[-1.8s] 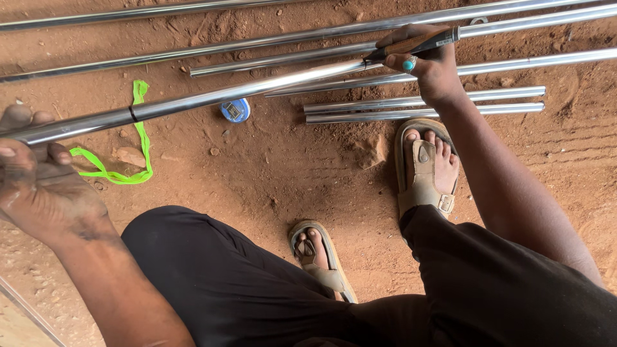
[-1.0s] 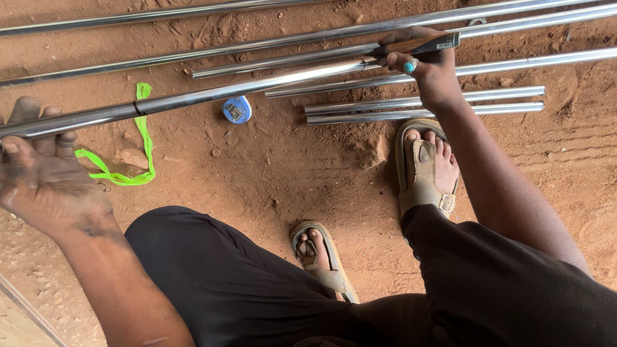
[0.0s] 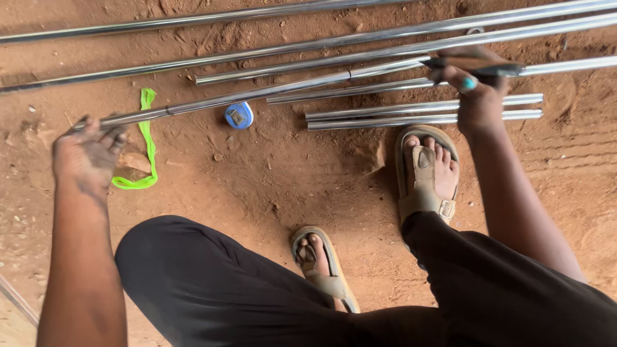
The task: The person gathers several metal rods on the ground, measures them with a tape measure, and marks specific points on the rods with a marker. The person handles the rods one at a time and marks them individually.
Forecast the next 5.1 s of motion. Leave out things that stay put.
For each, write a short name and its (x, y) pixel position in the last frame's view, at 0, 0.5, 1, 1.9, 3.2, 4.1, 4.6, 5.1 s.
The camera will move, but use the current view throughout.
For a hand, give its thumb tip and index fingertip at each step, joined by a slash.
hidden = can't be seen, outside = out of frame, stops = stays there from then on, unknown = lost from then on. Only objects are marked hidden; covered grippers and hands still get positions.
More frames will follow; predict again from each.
short steel rod with black marks: (262, 93) (270, 85) (288, 97) stops
short steel rod with black marks: (439, 81) (439, 81) (439, 81) (431, 101) (391, 122) stops
orange and black permanent marker: (472, 67) (533, 131) (542, 130) (507, 112) (465, 129) (481, 134) (468, 123) (479, 132)
left hand: (92, 113)/(91, 112) (137, 96)/(142, 92) (239, 118)/(243, 105) (268, 159)/(259, 155) (274, 179)/(262, 148) (276, 173)/(251, 150) (274, 174)/(252, 139) (283, 173)/(252, 147)
right hand: (445, 72)/(448, 57) (505, 131)/(506, 120) (516, 132)/(517, 121) (478, 120)/(477, 104) (407, 150)/(417, 118) (419, 151)/(423, 124) (408, 144)/(416, 111) (417, 148)/(425, 119)

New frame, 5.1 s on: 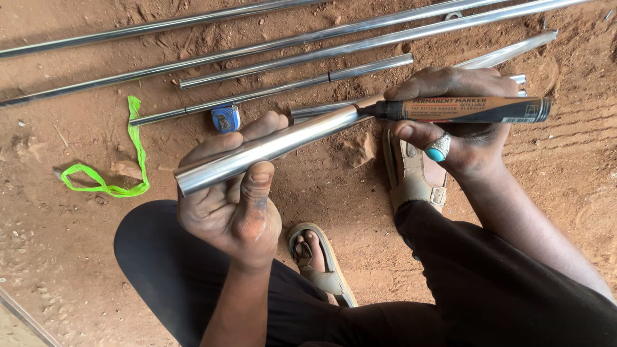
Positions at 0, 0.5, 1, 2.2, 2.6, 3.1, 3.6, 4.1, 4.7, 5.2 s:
short steel rod with black marks: (373, 106) (378, 104) (376, 106) (380, 103) (381, 102) (382, 103) (380, 100) (380, 100) (379, 98) (299, 118)
orange and black permanent marker: (455, 110) (466, 103) (463, 104) (469, 101) (471, 102) (470, 95) (480, 92) (480, 91) (516, 80) (554, 79)
left hand: (265, 162)/(232, 138) (271, 165)/(229, 135) (278, 161)/(238, 134) (276, 164)/(237, 135) (266, 158)/(226, 138) (275, 171)/(234, 145) (276, 163)/(234, 140) (273, 168)/(236, 140) (247, 172)/(215, 154) (118, 158)/(97, 138)
right hand: (396, 130)/(403, 101) (405, 126)/(410, 95) (399, 126)/(406, 91) (407, 123)/(413, 92) (411, 125)/(414, 98) (410, 117)/(413, 89) (419, 120)/(421, 90) (413, 118)/(415, 84) (461, 111)/(457, 84) (519, 73)/(529, 63)

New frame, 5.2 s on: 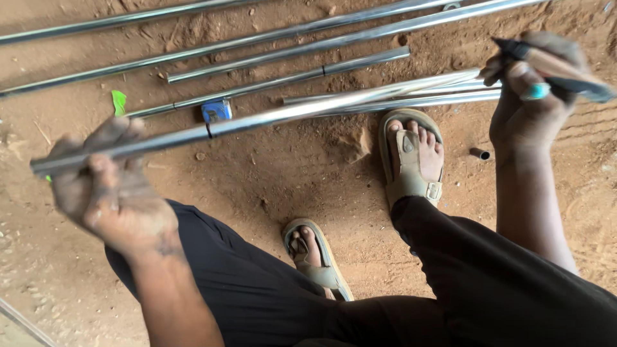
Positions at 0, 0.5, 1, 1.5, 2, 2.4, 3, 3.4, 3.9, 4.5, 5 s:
short steel rod with black marks: (294, 112) (289, 111) (285, 105) (284, 104) (283, 102) (286, 103) (287, 100) (287, 99) (285, 98) (289, 97) (292, 99)
orange and black permanent marker: (554, 69) (525, 78) (484, 65) (473, 62) (471, 64) (475, 59) (477, 55) (480, 52) (477, 51) (479, 53) (486, 53)
left hand: (104, 158)/(80, 136) (118, 160)/(86, 145) (122, 156)/(95, 138) (119, 160)/(88, 137) (115, 154)/(89, 132) (111, 149)/(96, 141) (116, 142)/(88, 131) (112, 139)/(94, 124) (125, 141)/(90, 115) (114, 133)/(104, 134) (112, 143)/(102, 129)
right hand: (519, 63)/(529, 53) (507, 69)/(501, 51) (452, 74)/(460, 60) (440, 73)/(447, 63) (439, 74)/(447, 64) (444, 72)/(451, 59) (448, 68)/(454, 58) (448, 67)/(454, 58) (441, 64)/(454, 55) (446, 68)/(452, 56) (454, 66)/(464, 55)

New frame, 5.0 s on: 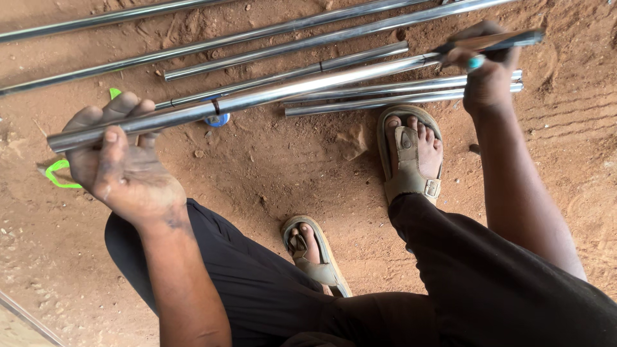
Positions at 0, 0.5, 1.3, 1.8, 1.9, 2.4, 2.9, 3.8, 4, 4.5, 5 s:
short steel rod with black marks: (292, 90) (264, 103) (285, 101) (283, 101) (283, 101) (270, 108) (203, 162) (207, 183) (202, 183) (213, 154) (303, 78)
orange and black permanent marker: (488, 43) (478, 59) (485, 37) (484, 37) (485, 36) (473, 63) (341, 110) (343, 144) (340, 152) (411, 138) (479, 73)
left hand: (112, 132)/(102, 118) (129, 151)/(103, 129) (133, 151)/(115, 135) (130, 147)/(115, 129) (128, 144)/(116, 124) (132, 153)/(114, 131) (145, 193)/(117, 187) (171, 215)/(134, 210) (174, 209)/(148, 202) (167, 177)/(143, 163) (169, 92)/(171, 92)
right hand: (456, 57)/(466, 45) (467, 56)/(451, 35) (461, 44)/(463, 41) (462, 46)/(466, 38) (461, 46)/(466, 45) (457, 51)/(434, 49) (306, 135)/(298, 100) (311, 158)/(308, 134) (307, 159)/(302, 137) (368, 148)/(369, 106) (448, 66)/(468, 47)

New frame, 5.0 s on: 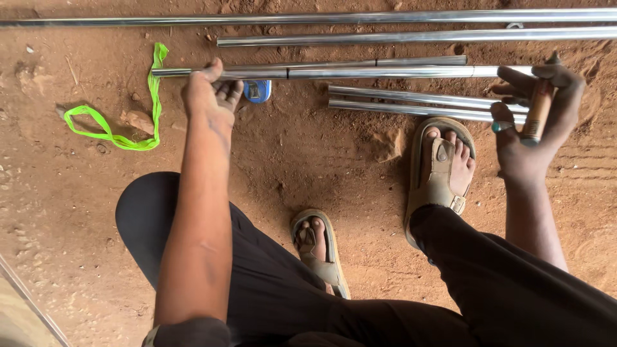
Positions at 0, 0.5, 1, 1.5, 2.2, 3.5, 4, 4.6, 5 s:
short steel rod with black marks: (310, 66) (310, 66) (310, 66) (310, 66) (310, 66) (310, 66) (308, 66) (298, 71) (239, 81)
short steel rod with black marks: (362, 72) (375, 67) (370, 75) (329, 84) (337, 75) (337, 75) (335, 72) (322, 78) (265, 85)
orange and black permanent marker: (541, 101) (577, 115) (588, 117) (577, 116) hidden (569, 134) (573, 175) (575, 182) (587, 187)
blue tape measure: (256, 91) (256, 91) (256, 91) (256, 91) (256, 91) (322, 83) hidden hidden hidden
left hand: (216, 60)/(217, 60) (226, 36)/(226, 36) (214, 66)/(207, 74) (174, 74)/(159, 73) (268, 114)/(244, 112) (329, 86)/(319, 72) (308, 85)/(314, 49) (306, 74)/(301, 67) (241, 94)/(236, 91)
right hand: (508, 89)/(537, 75) (533, 120)/(567, 92) (564, 114)/(570, 110) (557, 119)/(559, 113) (540, 135)/(531, 141) (535, 124)/(573, 106) (540, 168)/(573, 155) (541, 173)/(574, 160) (553, 177)/(582, 165)

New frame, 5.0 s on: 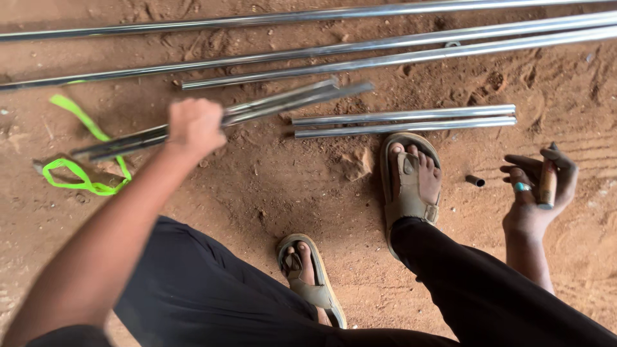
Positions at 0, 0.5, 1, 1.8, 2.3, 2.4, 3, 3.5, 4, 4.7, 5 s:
short steel rod with black marks: (207, 120) (144, 180) (189, 184) (188, 174) stops
short steel rod with black marks: (231, 120) (152, 180) (190, 164) (200, 167) stops
orange and black permanent marker: (549, 179) (439, 142) (503, 166) (538, 210) (611, 221) (579, 208) (462, 169) (570, 116) (538, 97) (514, 99) (513, 97)
blue tape measure: hidden hidden hidden hidden (300, 151) (369, 167) (411, 179) (356, 121) (328, 110) (314, 119) (271, 115)
left hand: (214, 130)/(209, 128) (162, 215)/(150, 209) (167, 225)/(159, 224) (145, 201)/(144, 202) (285, 151)/(280, 140) (359, 161)/(352, 151) (410, 190)/(426, 134) (360, 127)/(365, 115) (334, 110)/(331, 106) (325, 121)/(309, 97) (279, 119)/(274, 109)
right hand: (517, 174)/(540, 159) (432, 147)/(430, 121) (469, 158)/(497, 146) (524, 194)/(543, 189) (600, 203)/(604, 190) (561, 194)/(574, 184) (423, 175)/(452, 151) (542, 102)/(558, 96) (533, 89)/(540, 65) (502, 100)/(516, 74) (504, 101)/(514, 67)

